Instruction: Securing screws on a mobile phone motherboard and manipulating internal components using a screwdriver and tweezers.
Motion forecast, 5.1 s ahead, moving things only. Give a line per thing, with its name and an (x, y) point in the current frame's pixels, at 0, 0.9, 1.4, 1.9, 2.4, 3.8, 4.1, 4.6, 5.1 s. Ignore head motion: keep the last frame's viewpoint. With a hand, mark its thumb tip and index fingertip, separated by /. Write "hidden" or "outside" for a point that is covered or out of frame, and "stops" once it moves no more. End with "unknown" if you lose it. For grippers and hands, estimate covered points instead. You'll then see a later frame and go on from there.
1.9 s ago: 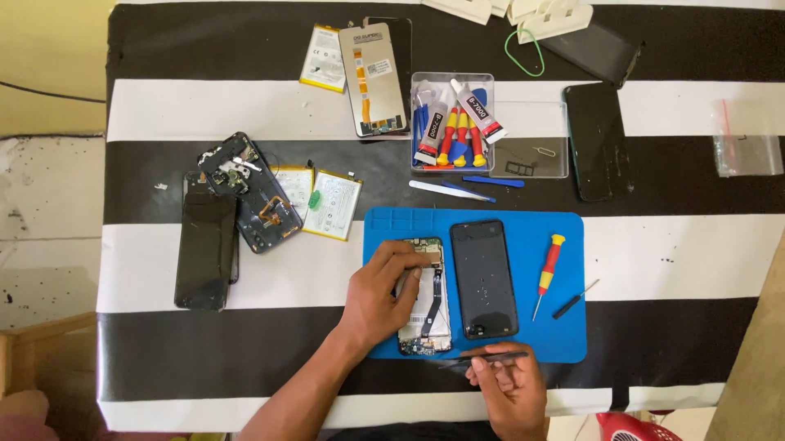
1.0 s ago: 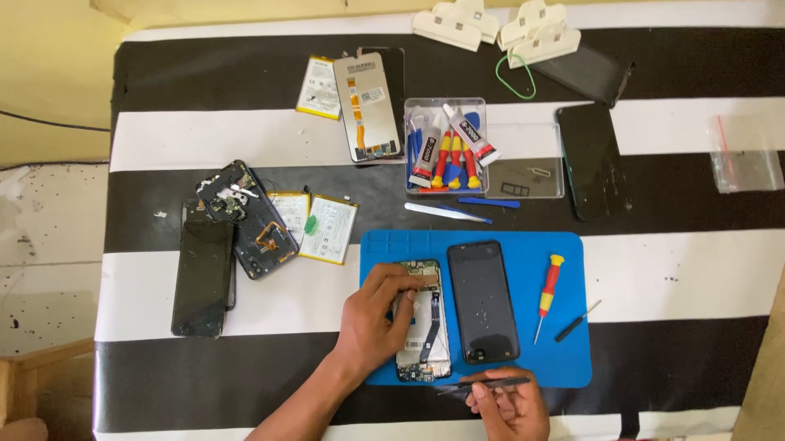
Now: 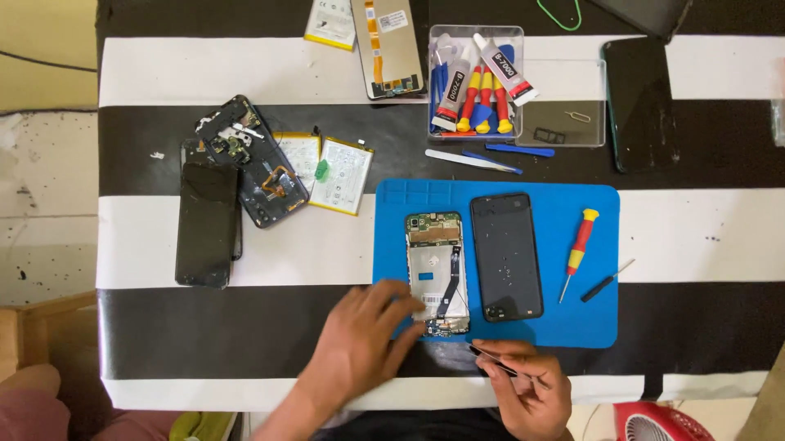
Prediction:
opened phone chassis with exposed motherboard: (437, 273) (435, 272) (437, 271) (433, 272) (434, 273) (430, 291) (432, 299) (426, 298) (425, 299)
black tweezers: (497, 363) (501, 364) (499, 362) (497, 360) (492, 362) hidden hidden (469, 306) (490, 288)
left hand: (426, 324)/(420, 306) (431, 340)/(428, 313) (430, 338)/(423, 312) (421, 339)/(413, 314) (426, 337)/(414, 314) (406, 270)/(406, 234) (408, 266)/(413, 245) (409, 271)/(421, 256) (412, 275)/(424, 261)
right hand: (484, 371)/(501, 360) (480, 370)/(497, 356) (482, 369)/(500, 359) (481, 365)/(501, 354) (477, 368)/(494, 356) (460, 352)/(484, 314) (475, 323)/(490, 304) (449, 297)/(453, 285) (453, 299)/(451, 287)

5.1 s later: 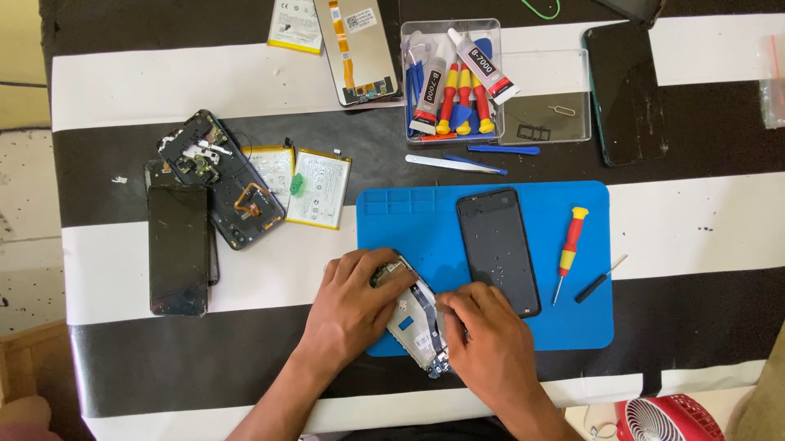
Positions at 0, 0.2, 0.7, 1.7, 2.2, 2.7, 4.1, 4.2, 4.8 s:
black tweezers: (481, 302) (490, 294) (517, 270) (461, 251) (471, 251) (467, 243) (455, 251) stops
black phone panel with white specks: (498, 255) (498, 255) (498, 255) (498, 255) (501, 252) (515, 241) stops
red and yellow screwdriver: (569, 249) (569, 249) (569, 249) (569, 249) (569, 249) (584, 238) stops
small black screwdriver: (599, 282) (599, 282) (599, 282) (599, 282) (599, 282) (624, 284) stops
right hand: (443, 312)/(441, 299) (443, 317)/(440, 300) (505, 286)/(473, 273) (440, 261)/(438, 255) (451, 258)/(448, 251) (448, 250)/(446, 243) (437, 259)/(438, 253) stops

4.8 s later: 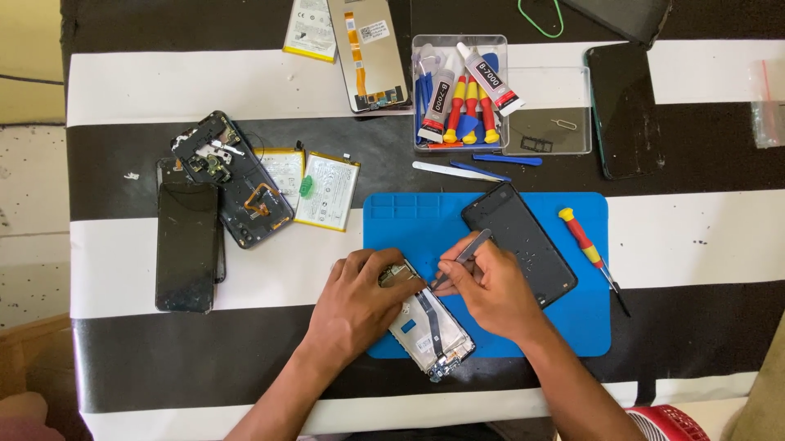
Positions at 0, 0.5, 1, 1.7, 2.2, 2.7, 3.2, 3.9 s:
black tweezers: (462, 258) (466, 264) (471, 270) (485, 285) (489, 292) (493, 298) (495, 304) (502, 309)
right hand: (443, 266)/(443, 262) (447, 273)/(447, 269) (452, 280)/(452, 276) (465, 295)/(465, 290) (470, 300)/(469, 295) (474, 305)/(474, 300) (477, 310)/(477, 305) (483, 317)/(480, 310)

